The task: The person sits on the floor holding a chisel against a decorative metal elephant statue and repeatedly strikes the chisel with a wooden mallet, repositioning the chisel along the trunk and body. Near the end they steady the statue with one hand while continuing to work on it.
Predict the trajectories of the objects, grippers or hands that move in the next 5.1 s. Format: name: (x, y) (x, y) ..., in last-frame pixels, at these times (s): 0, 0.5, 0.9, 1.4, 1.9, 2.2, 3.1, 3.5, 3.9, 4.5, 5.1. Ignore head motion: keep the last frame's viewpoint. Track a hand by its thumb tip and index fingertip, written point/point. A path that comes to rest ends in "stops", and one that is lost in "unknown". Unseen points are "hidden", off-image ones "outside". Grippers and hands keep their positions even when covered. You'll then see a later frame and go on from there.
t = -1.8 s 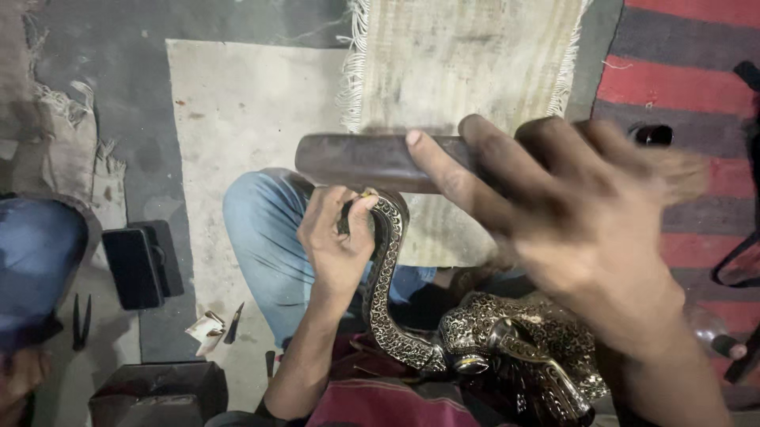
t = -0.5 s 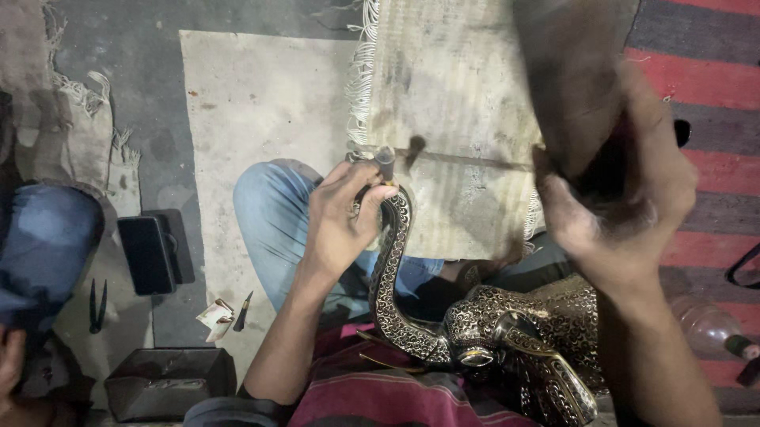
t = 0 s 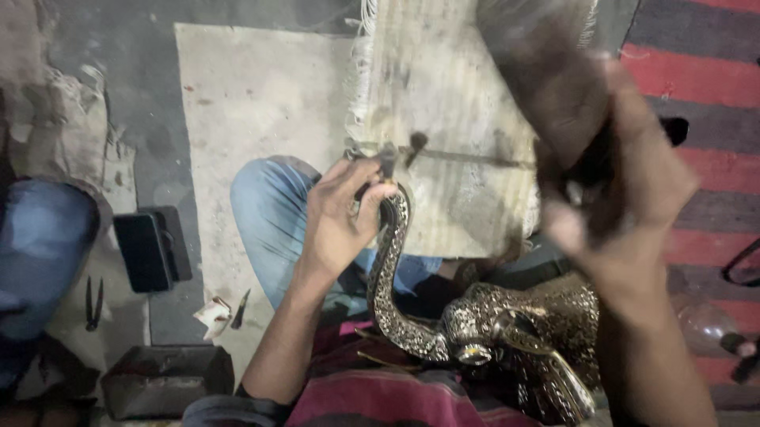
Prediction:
wooden mallet: (560, 95) (479, 149) (475, 148) (487, 145) (477, 154) (480, 151) (498, 161) (516, 157) (573, 131) (532, 164) (554, 157)
metal chisel: (387, 164) (387, 170) (387, 172) (384, 167) (384, 169) (382, 168) (403, 176) (408, 171) (409, 172) (424, 182) (427, 182)
left hand: (389, 187)/(385, 164) (386, 186)/(382, 163) (385, 185)/(381, 165) (381, 182)/(380, 163) (381, 180)/(379, 160) (377, 181)/(378, 169) (400, 190)/(404, 165) (400, 195)/(395, 168) (399, 195)/(398, 169) (409, 207)/(412, 178) (412, 205)/(416, 183)
right hand: (530, 184)/(523, 134) (530, 164)/(501, 116) (546, 164)/(499, 122) (545, 155)/(498, 102) (536, 152)/(497, 113) (535, 164)/(506, 129) (551, 167)/(533, 127) (564, 198)/(537, 130) (545, 188)/(568, 127) (545, 209)/(559, 149) (570, 198)/(593, 151)

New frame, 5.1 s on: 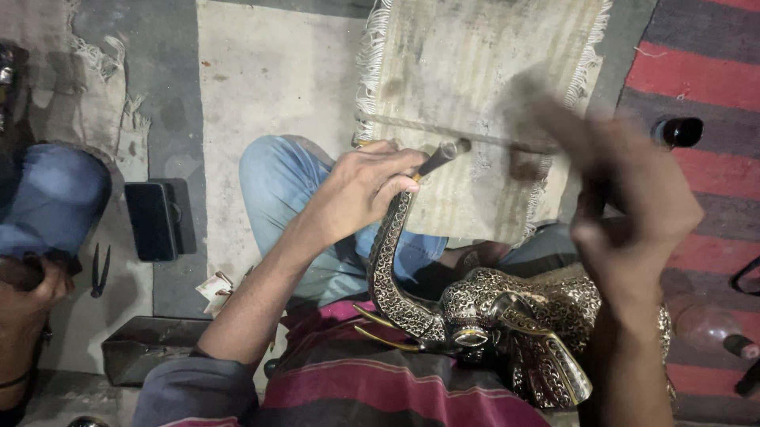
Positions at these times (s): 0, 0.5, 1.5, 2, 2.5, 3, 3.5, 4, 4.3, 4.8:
wooden mallet: (564, 136) (560, 128) (517, 158) (521, 159) (531, 178) (512, 162) (502, 169) (513, 171) (508, 177) (501, 178)
metal chisel: (435, 160) (435, 160) (427, 164) (433, 159) (389, 172) (420, 171) (418, 176) (419, 181) (420, 186) (403, 196)
left hand: (419, 182)/(423, 162) (416, 181)/(424, 159) (415, 179)/(427, 154) (403, 178)/(425, 151) (396, 196)/(395, 170) (409, 195)/(412, 168) (409, 198)/(409, 178) (405, 204)/(406, 180) (405, 209)/(410, 181) (399, 215)/(397, 189)
right hand: (577, 180)/(603, 130) (576, 184)/(605, 129) (569, 199)/(569, 128) (574, 198)/(558, 138) (539, 216)/(554, 162) (561, 202)/(554, 144) (568, 208)/(551, 140) (570, 219)/(547, 156) (555, 201)/(557, 153) (547, 218)/(536, 164)

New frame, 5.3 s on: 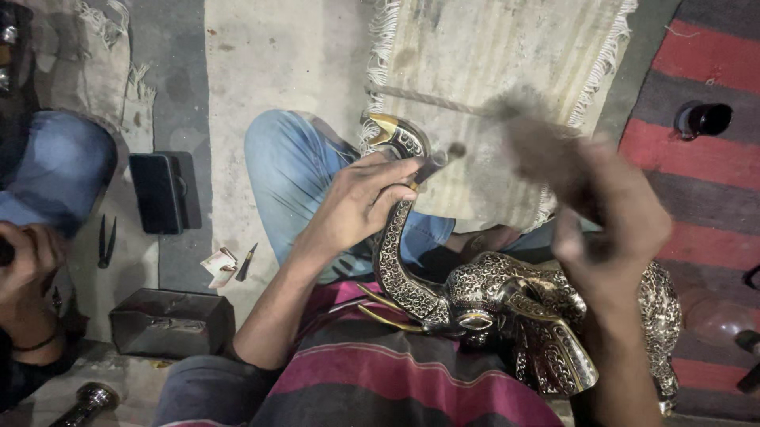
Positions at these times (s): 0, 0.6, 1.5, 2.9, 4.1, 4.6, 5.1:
wooden mallet: (552, 157) (535, 165) (663, 163) (571, 173) (587, 189) (504, 191) (519, 185)
metal chisel: (427, 168) (432, 180) (435, 186) (433, 184) (433, 196) (430, 196) (425, 195)
left hand: (411, 193)/(415, 163) (411, 204)/(417, 175) (412, 205)/(424, 177) (413, 200)/(421, 177) (414, 215)/(424, 189) (415, 213)/(423, 187) (408, 216)/(415, 190)
right hand: (555, 187)/(583, 128) (556, 206)/(571, 144) (567, 206)/(629, 147) (567, 205)/(593, 147) (559, 225)/(557, 180) (546, 223)/(552, 165) (553, 227)/(546, 172)

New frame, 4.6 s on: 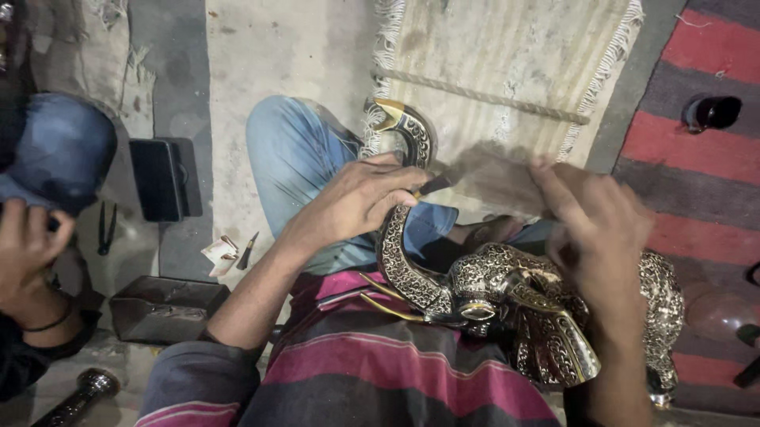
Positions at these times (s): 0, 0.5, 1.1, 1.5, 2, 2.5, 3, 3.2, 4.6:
wooden mallet: (508, 180) (523, 175) (622, 172) (576, 181) (551, 180) (569, 163) (511, 189) (529, 192) (509, 192)
metal chisel: (433, 185) (428, 184) (437, 195) (434, 194) (428, 193) (430, 190) (428, 203) stops
left hand: (418, 203)/(426, 177) (411, 206)/(418, 180) (416, 215)/(425, 189) (415, 214)/(423, 186) (414, 213)/(423, 188) (414, 209)/(421, 184) (409, 220)/(415, 195) (413, 223)/(420, 194) (405, 219)/(416, 196)
right hand: (549, 213)/(557, 154) (556, 218)/(550, 162) (552, 206)/(557, 187) (544, 203)/(591, 152) (546, 211)/(570, 163) (552, 208)/(545, 170) (538, 225)/(536, 170) (523, 218)/(523, 169) (537, 230)/(522, 178)

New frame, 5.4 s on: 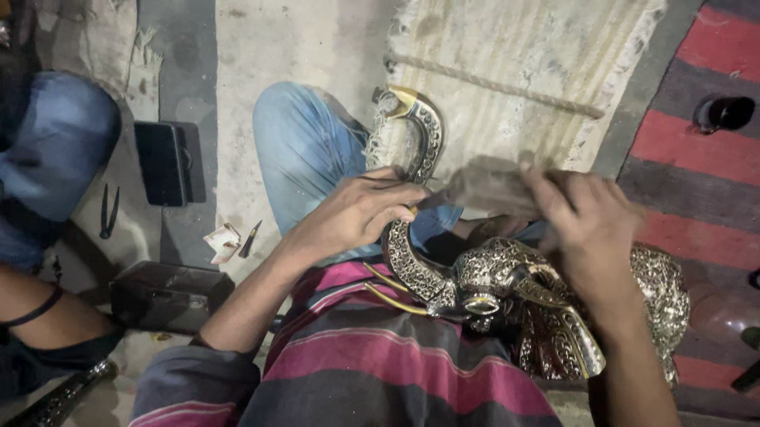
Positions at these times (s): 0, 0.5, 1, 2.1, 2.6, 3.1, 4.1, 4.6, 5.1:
wooden mallet: (505, 190) (514, 191) (674, 313) (596, 393) (580, 385) (607, 381) (654, 320) (522, 207) (627, 236)
metal chisel: (432, 200) (426, 199) (359, 246) (356, 225) (356, 245) (366, 212) (400, 169) (418, 179) (356, 216)
engraved metal elephant statue: (533, 289) (533, 289) (533, 289) (524, 324) (524, 326) (540, 310) stops
left hand: (413, 216)/(423, 194) (406, 212)/(416, 193) (383, 247)/(380, 240) (388, 236)/(383, 232) (379, 241)/(377, 233) (384, 230)/(381, 220) (405, 184)/(400, 164) (406, 188)/(412, 173) (382, 245)/(370, 216)
right hand: (534, 205)/(546, 159) (543, 229)/(519, 173) (637, 341)/(630, 321) (526, 410)/(512, 391) (512, 384)/(500, 369) (570, 368)/(559, 354) (602, 303)/(616, 296) (527, 266)/(561, 251) (564, 293)/(596, 284)

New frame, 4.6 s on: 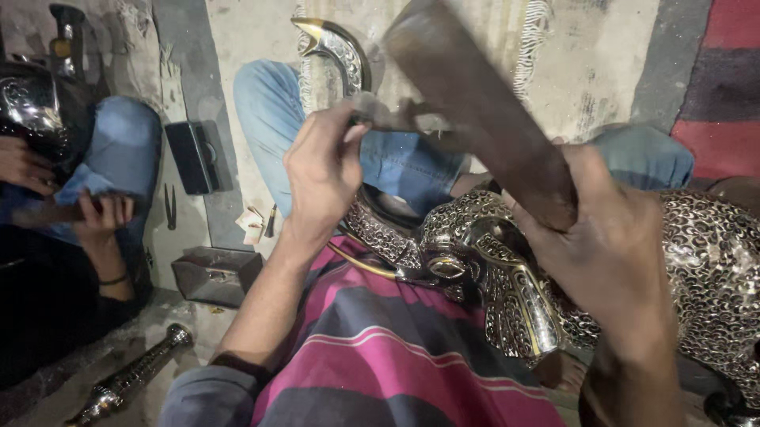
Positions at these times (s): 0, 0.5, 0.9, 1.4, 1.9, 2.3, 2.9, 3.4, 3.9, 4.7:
wooden mallet: (487, 119) (671, 136) (660, 98) (639, 36) outside outside outside outside outside outside
metal chisel: (366, 113) (319, 170) (309, 101) (262, 1) outside outside outside outside outside outside
left hand: (357, 126)/(352, 105) (352, 199)/(335, 168) (337, 120)/(306, 90) (310, 3)/outside outside outside outside (333, 9)/outside (340, 13)/outside (338, 18)/outside
right hand: (509, 197)/(551, 168) (585, 235)/(633, 217) (569, 195)/(630, 163) (583, 146)/(636, 86) (559, 26)/outside outside outside outside outside outside

